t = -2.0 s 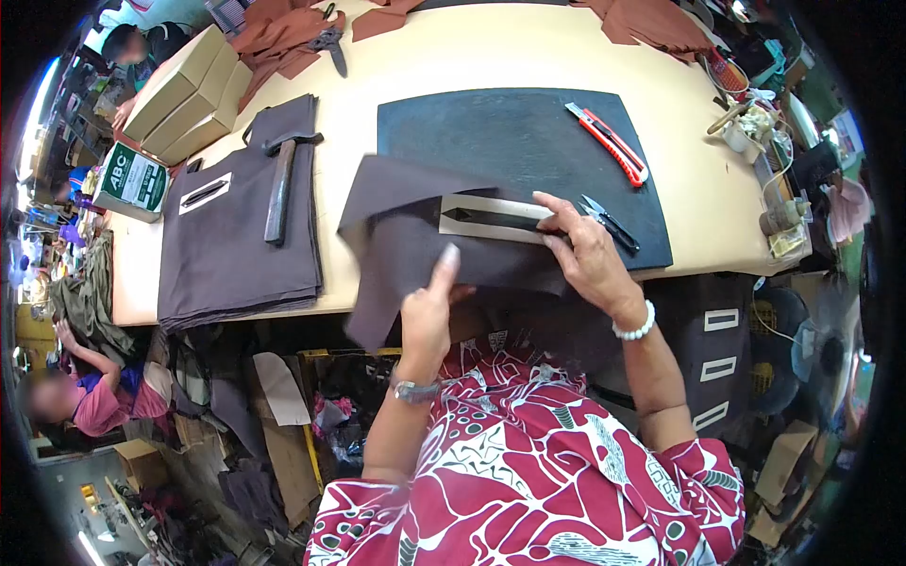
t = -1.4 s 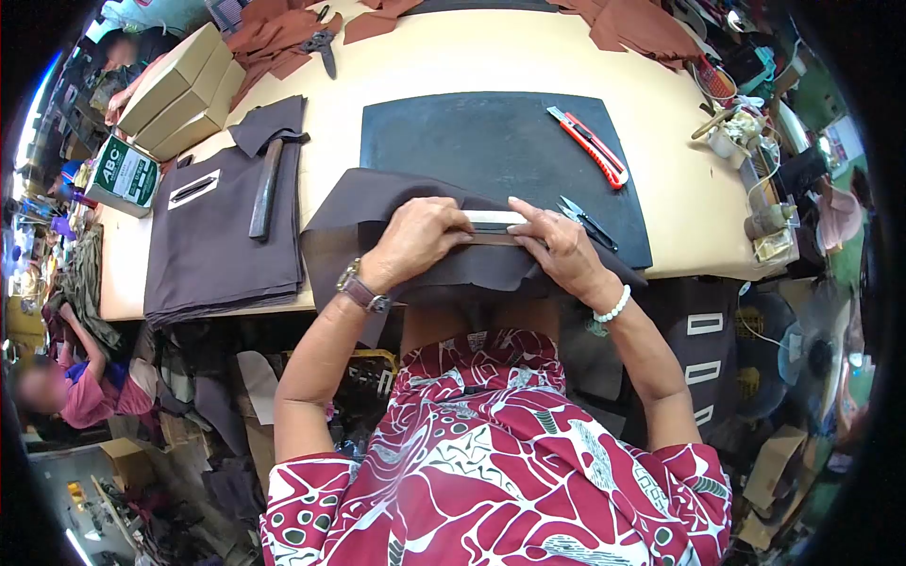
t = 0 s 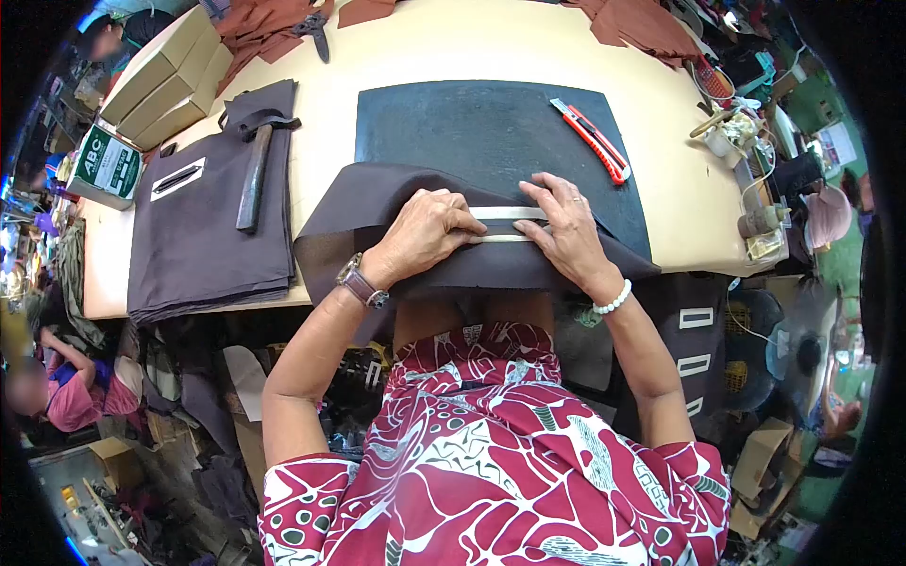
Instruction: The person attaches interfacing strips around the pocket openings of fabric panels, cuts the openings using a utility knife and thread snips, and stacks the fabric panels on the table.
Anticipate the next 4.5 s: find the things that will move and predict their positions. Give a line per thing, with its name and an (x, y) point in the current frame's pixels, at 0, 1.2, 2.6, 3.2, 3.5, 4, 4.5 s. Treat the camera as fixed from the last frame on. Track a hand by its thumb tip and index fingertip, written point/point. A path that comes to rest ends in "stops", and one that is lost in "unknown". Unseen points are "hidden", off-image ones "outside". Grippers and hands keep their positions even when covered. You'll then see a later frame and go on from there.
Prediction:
dark brown fabric panel with pocket strip: (460, 248) (435, 250) (421, 32) (420, 69) (412, 15) (443, 190) (449, 179)
left hand: (476, 240)/(477, 229) (402, 168)/(398, 155) (326, 94)/(329, 58) (395, 32)/(420, 6) (356, 73)/(378, 27) (454, 268)/(459, 243) (485, 222)/(474, 220)
right hand: (524, 223)/(526, 188) (457, 225)/(469, 171) outside (527, 30)/(505, 21) (577, 24)/outside (657, 226)/(657, 188) (510, 214)/(503, 194)

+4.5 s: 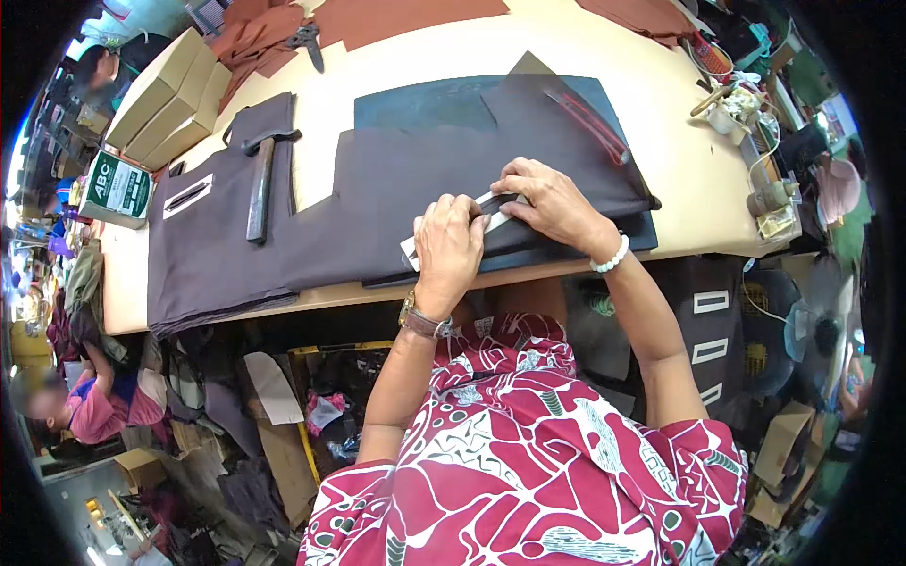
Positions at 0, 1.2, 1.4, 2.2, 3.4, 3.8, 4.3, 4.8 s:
dark brown fabric panel with pocket strip: (446, 177) (431, 192) (434, 196) (413, 206) (286, 196) (226, 103) (181, 132) (225, 220)
left hand: (484, 217)/(473, 216) (480, 233)/(478, 224) (447, 255)/(444, 247) (425, 282)/(407, 272) (160, 209)/(159, 206) (97, 139)/(101, 143) (92, 224)/(86, 212) (142, 280)/(131, 275)
right hand: (509, 207)/(500, 188) (491, 212)/(490, 183) (499, 210)/(492, 166) (446, 243)/(443, 199) (394, 98)/(385, 97) outside (216, 118)/(213, 96) (273, 259)/(258, 250)

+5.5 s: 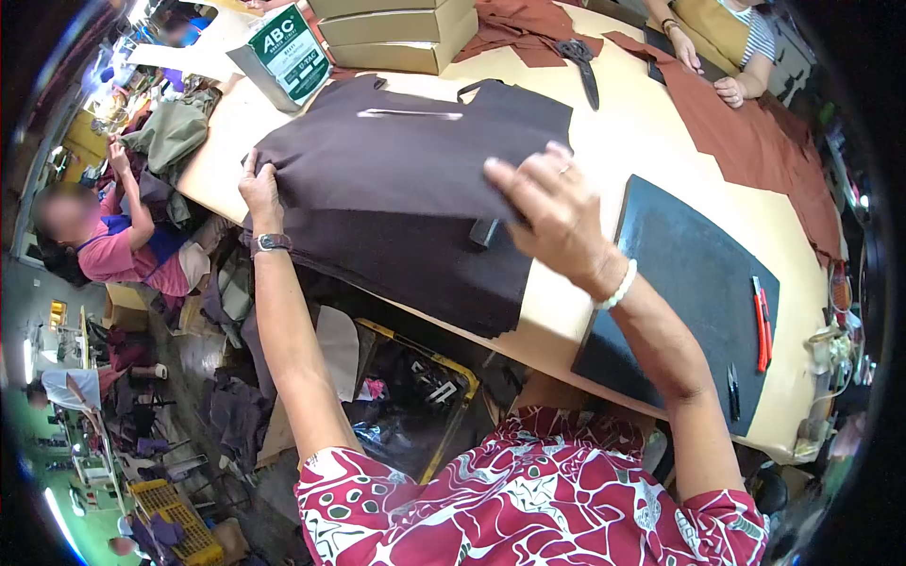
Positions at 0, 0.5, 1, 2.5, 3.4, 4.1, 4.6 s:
dark brown fabric panel with pocket strip: (411, 156) (405, 190) (409, 194) (469, 206) stops
hammer: (486, 229) hidden hidden (479, 200) hidden hidden hidden
left hand: (272, 167)/(255, 149) (274, 197)/(259, 179) (363, 143)/(336, 127) (441, 133)/(421, 114) (560, 164)/(537, 111) (703, 357)/(705, 312) unknown
right hand: (510, 202)/(495, 170) (481, 282)/(463, 257) (469, 291)/(458, 265) (512, 156)/(513, 149) (715, 493)/(722, 491) (671, 523)/(677, 525) (672, 520)/(679, 522)

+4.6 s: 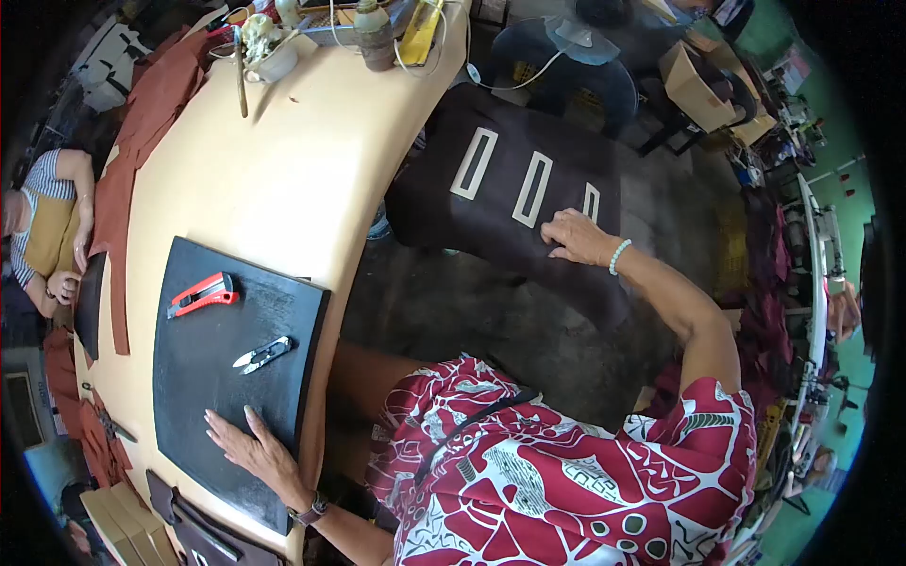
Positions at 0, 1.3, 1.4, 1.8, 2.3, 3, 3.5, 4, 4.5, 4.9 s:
dark brown fabric panel with pocket strip: (587, 229) (250, 519) (246, 530) (223, 532) (234, 524) (236, 509) (248, 514) (244, 479) (241, 469) (236, 465)
black thread snips: (263, 354) (263, 354) (263, 354) (263, 354) hidden hidden (223, 399) (231, 565) (233, 423) (211, 452)
right hand: (554, 255)/(557, 244) (311, 508)/(285, 466) (307, 527)/(287, 488) (260, 481)/(259, 462) (231, 457)/(219, 437) (276, 374)/(231, 353) (264, 374)/(234, 350) (257, 522)/(255, 515) (273, 345)/(277, 335) (222, 339)/(208, 312)

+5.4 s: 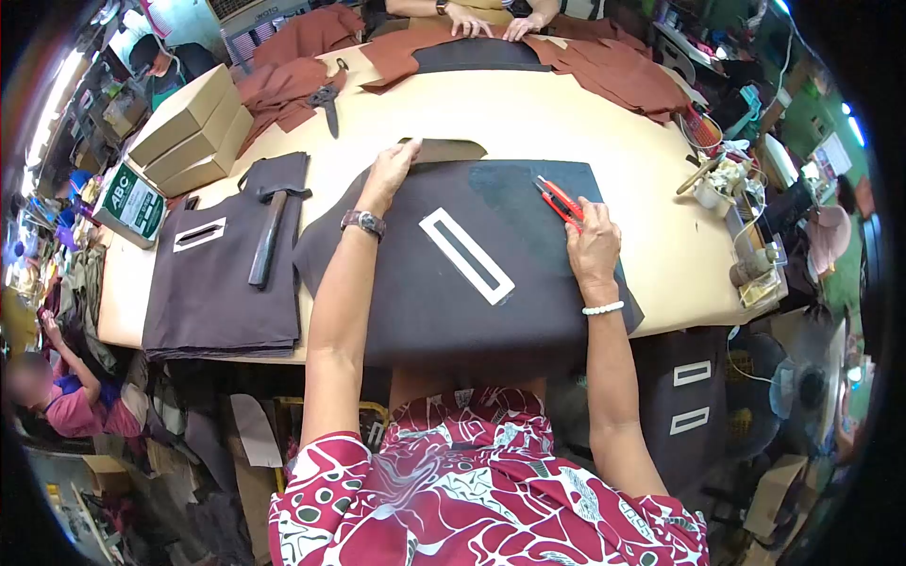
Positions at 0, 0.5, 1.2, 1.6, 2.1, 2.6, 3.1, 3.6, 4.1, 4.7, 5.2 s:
dark brown fabric panel with pocket strip: (446, 276) (440, 277) (440, 277) (440, 277) (440, 277) (440, 277) (440, 277) (454, 274) (451, 273) (426, 291) (425, 301)
red utility knife: (563, 205) (508, 231) (468, 246) (467, 242) (459, 227) (479, 248) (514, 291) (578, 212) (570, 211) stops
black thread snips: (586, 294) (586, 294) (586, 294) (586, 294) (586, 294) (586, 294) (586, 294) (586, 294) (588, 297) (446, 277) (478, 302)
left hand: (415, 144)/(417, 151) (442, 228)/(425, 186) (461, 260)/(419, 199) (464, 269)/(420, 201) (468, 274)/(425, 208) (467, 275)/(419, 204) (467, 272)/(420, 204) (357, 227)/(336, 215) (358, 220)/(346, 226) (376, 247)/(363, 253) (395, 246)/(390, 252)
right hand: (573, 224)/(582, 200) (514, 249)/(515, 221) (485, 264)/(475, 234) (484, 259)/(470, 231) (473, 235)/(472, 231) (494, 264)/(480, 241) (536, 315)/(527, 286) (583, 203)/(586, 209) (602, 298)/(611, 279) (450, 257)/(446, 248) (494, 287)/(491, 275)

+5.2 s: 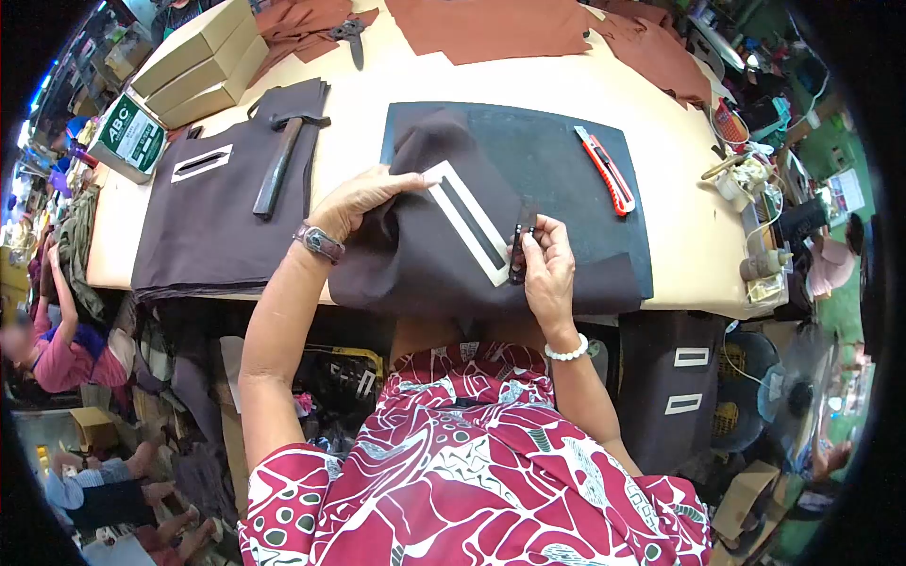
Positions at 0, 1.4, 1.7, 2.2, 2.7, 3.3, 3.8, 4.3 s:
dark brown fabric panel with pocket strip: (453, 241) (475, 251) (474, 252) (487, 264) (496, 275) (493, 264) (485, 277) (434, 272)
black thread snips: (521, 243) (512, 233) (508, 234) (512, 246) (524, 254) (580, 266) (527, 241) (504, 180)
left hand: (427, 178)/(416, 186) (491, 200)/(490, 194) (489, 202)/(488, 196) (486, 206)/(488, 202) (500, 227)/(502, 217) (499, 210)/(500, 199) (508, 223)/(511, 209) (433, 210)/(441, 194)
right hand: (528, 234)/(525, 222) (519, 222)/(523, 221) (516, 225)/(521, 223) (525, 253)/(523, 258) (534, 251)/(537, 253) (550, 255)/(561, 249) (534, 236)/(528, 222) (490, 183)/(489, 183)

